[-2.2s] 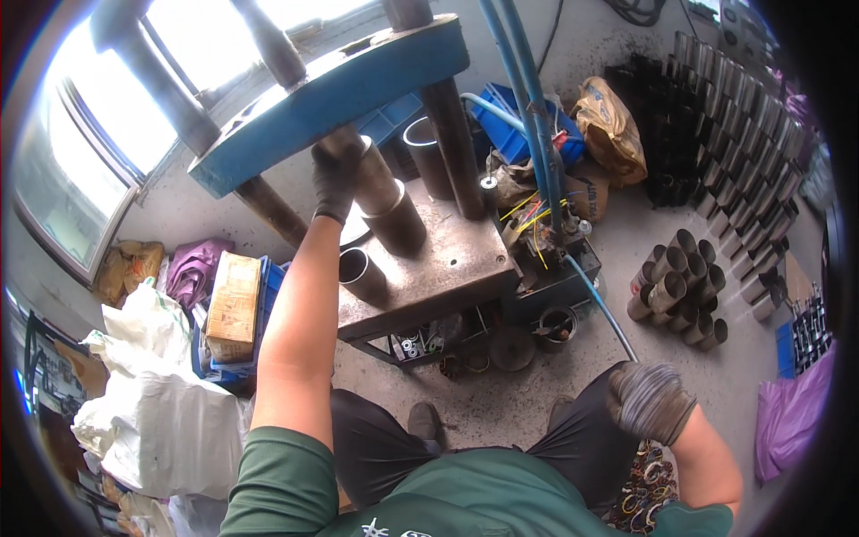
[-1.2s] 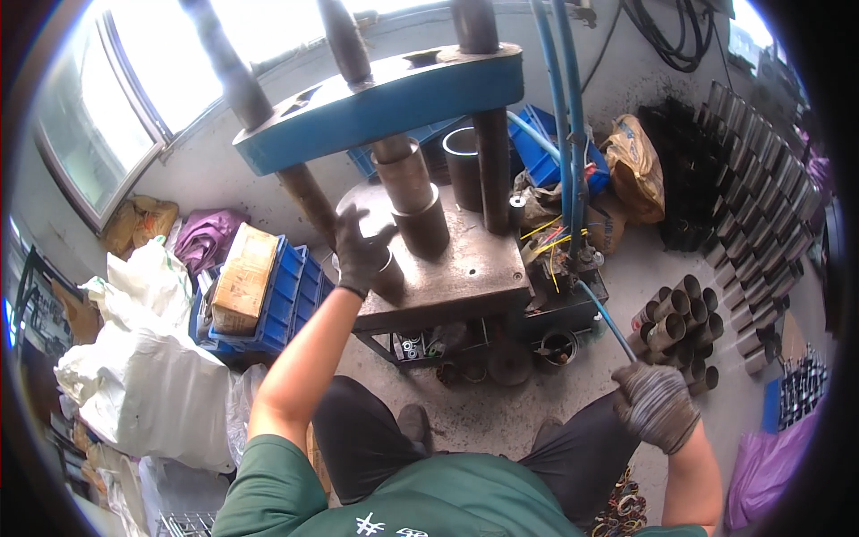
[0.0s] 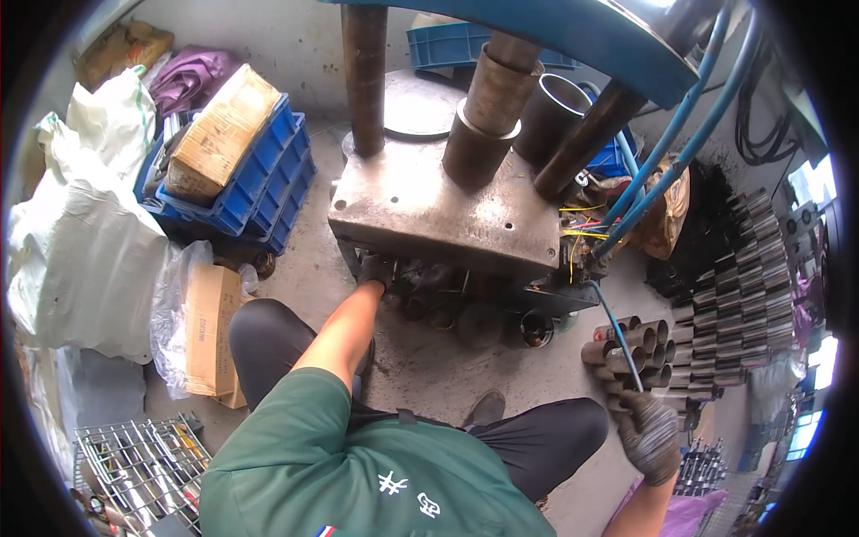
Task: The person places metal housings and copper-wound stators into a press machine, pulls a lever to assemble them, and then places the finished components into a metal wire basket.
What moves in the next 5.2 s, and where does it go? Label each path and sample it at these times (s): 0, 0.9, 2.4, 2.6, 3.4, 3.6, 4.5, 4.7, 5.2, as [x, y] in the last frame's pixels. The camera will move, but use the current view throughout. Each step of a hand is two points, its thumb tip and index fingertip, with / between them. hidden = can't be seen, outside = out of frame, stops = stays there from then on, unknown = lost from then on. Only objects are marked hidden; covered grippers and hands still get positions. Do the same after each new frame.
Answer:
blue press lever with ball knob: [619, 336] [623, 349] [620, 341] [625, 334] [676, 280] [667, 281] [674, 285] [654, 363] [654, 363]
narrow steel tube: [513, 54] [513, 54] [513, 54] [513, 54] [513, 54] [510, 62] [413, 127] [380, 152] [383, 160]
left hand: [395, 254]/[389, 251] [439, 323]/[442, 310] [503, 309]/[500, 291] [502, 308]/[500, 288] [525, 132]/[516, 83] [524, 68]/[510, 35] [426, 141]/[385, 108] [400, 154]/[376, 136] [453, 166]/[438, 133]
right hand: [625, 417]/[626, 401] [615, 424]/[614, 418] [619, 414]/[616, 404] [642, 393]/[641, 382] [723, 214]/[723, 211] [712, 217]/[712, 211] [718, 227]/[720, 224] [716, 292]/[719, 287] [533, 165]/[545, 124]

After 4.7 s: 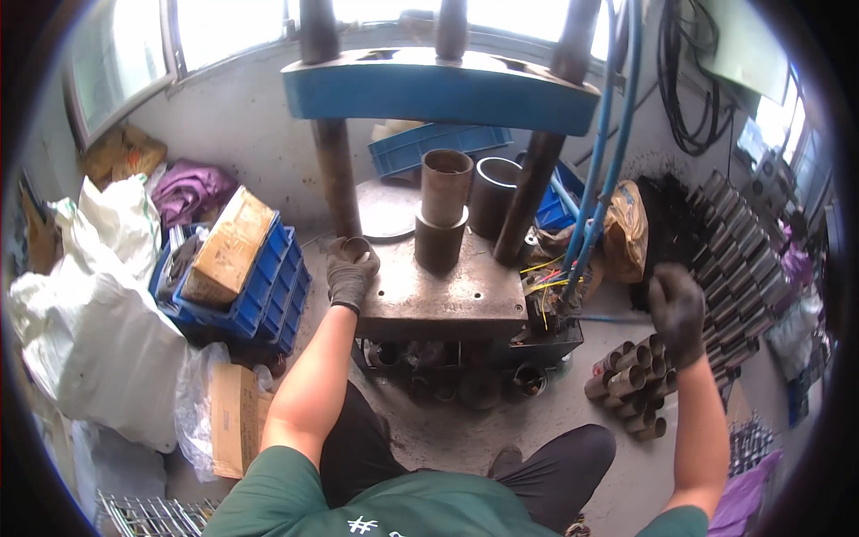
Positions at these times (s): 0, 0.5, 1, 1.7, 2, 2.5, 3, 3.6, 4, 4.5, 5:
steel housing with green label: [446, 188] [446, 188] [465, 215] [536, 290] [535, 296] [530, 295] [526, 292] [527, 287] [545, 295] [474, 248] [505, 238]
dark thick steel support cylinder: [439, 243] [429, 243] [429, 245] [474, 290] [469, 297] [464, 292] [460, 297] [461, 286] [482, 293] [446, 298] [471, 293]
left hand: [371, 253]/[348, 241] [413, 255]/[395, 231] [406, 240]/[399, 242] [455, 272]/[469, 278] [454, 273]/[487, 289] [456, 266]/[475, 282] [434, 260]/[436, 270] [380, 299]/[368, 293] [454, 312]/[435, 296] [488, 329]/[483, 327] [472, 328]/[469, 328]
right hand: [655, 282]/[658, 276] [462, 241]/[464, 208] [457, 207]/[471, 198] [558, 281]/[550, 278] [550, 287]/[550, 284] [546, 286]/[545, 285] [543, 282]/[540, 280] [542, 277]/[538, 277] [560, 285]/[557, 283] [475, 246]/[471, 205] [496, 256]/[503, 226]

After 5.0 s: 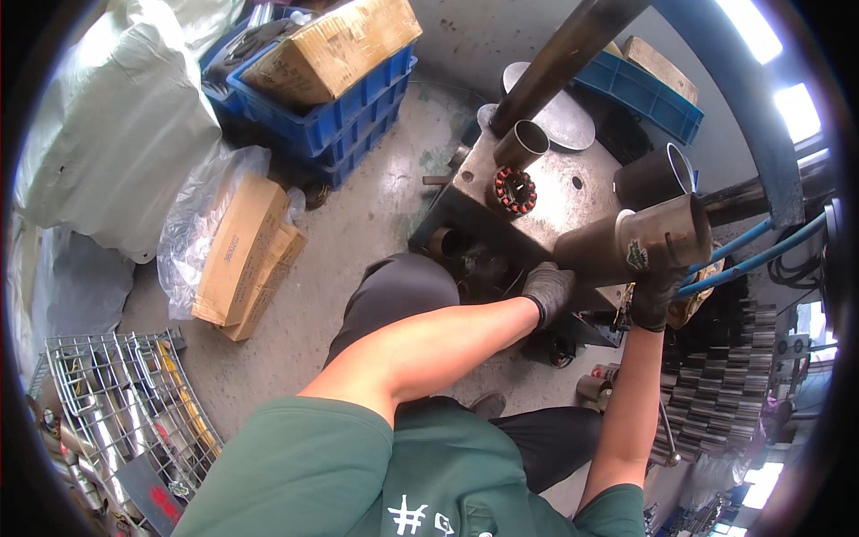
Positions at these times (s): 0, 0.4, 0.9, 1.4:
steel housing with green label: [663, 238] [733, 231] [671, 229] [666, 248]
dark thick steel support cylinder: [591, 252] [651, 234] [603, 244] [591, 256]
left hand: [569, 285]/[562, 281] [616, 269]/[612, 265] [585, 286]/[578, 287] [564, 316]/[563, 305]
right hand: [651, 249]/[672, 229] [720, 247]/[741, 231] [654, 235]/[688, 226] [636, 255]/[682, 243]

